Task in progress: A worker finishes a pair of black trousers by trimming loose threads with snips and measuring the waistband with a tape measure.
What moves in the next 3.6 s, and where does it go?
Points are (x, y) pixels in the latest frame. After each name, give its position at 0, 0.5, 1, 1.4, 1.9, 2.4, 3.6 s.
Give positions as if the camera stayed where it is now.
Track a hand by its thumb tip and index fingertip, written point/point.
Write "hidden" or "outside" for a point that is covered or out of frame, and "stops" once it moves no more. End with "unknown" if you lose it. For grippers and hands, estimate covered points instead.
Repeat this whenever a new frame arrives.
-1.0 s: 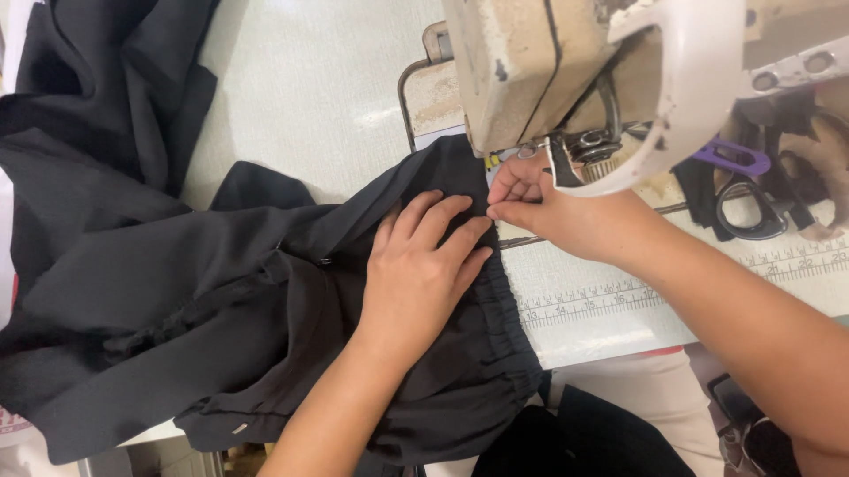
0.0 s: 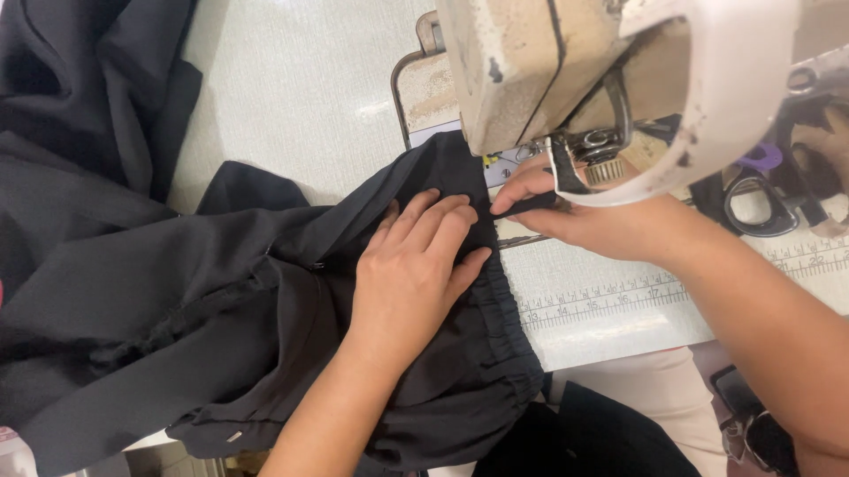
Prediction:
black trousers: (265, 302) (267, 300) (264, 302) (255, 309) (264, 311) (261, 309) (276, 267)
small black fabric strip: (528, 204) (495, 207) (457, 210) hidden hidden hidden hidden
left hand: (481, 246)/(468, 219) (483, 245)/(479, 217) (465, 239)/(454, 223) (441, 225)/(437, 208) (452, 233)/(472, 226) (457, 239)/(472, 230) (467, 150)/(463, 101)
right hand: (519, 220)/(499, 211) (503, 212)/(490, 211) (489, 211)/(487, 211) (488, 207)/(491, 212) (503, 225)/(494, 207) (499, 235)/(492, 225) (496, 216)/(490, 163)

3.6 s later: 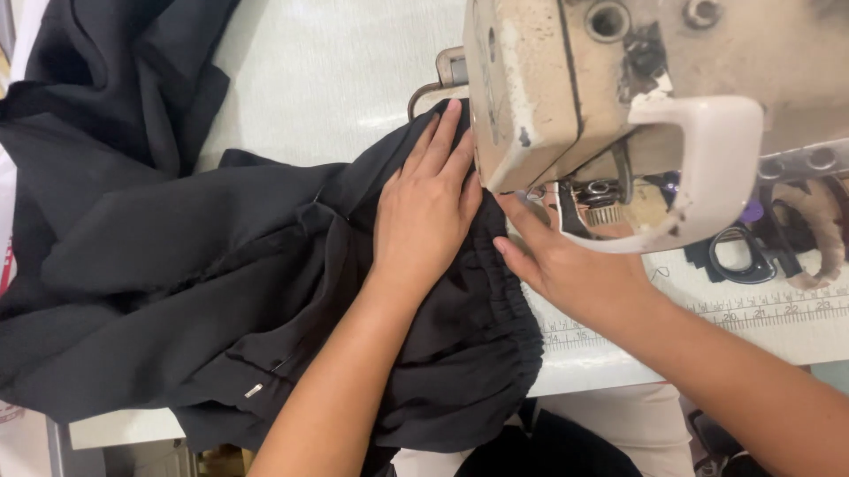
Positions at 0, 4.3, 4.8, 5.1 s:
black trousers: (285, 272) (328, 291) (328, 270) (324, 283)
left hand: (476, 177)/(476, 132) (565, 261)/(554, 210) (543, 260)/(489, 154) (534, 272)/(481, 179)
right hand: (499, 242)/(497, 191) (776, 342)/(786, 306) (557, 259)/(572, 203) (562, 253)/(552, 214)

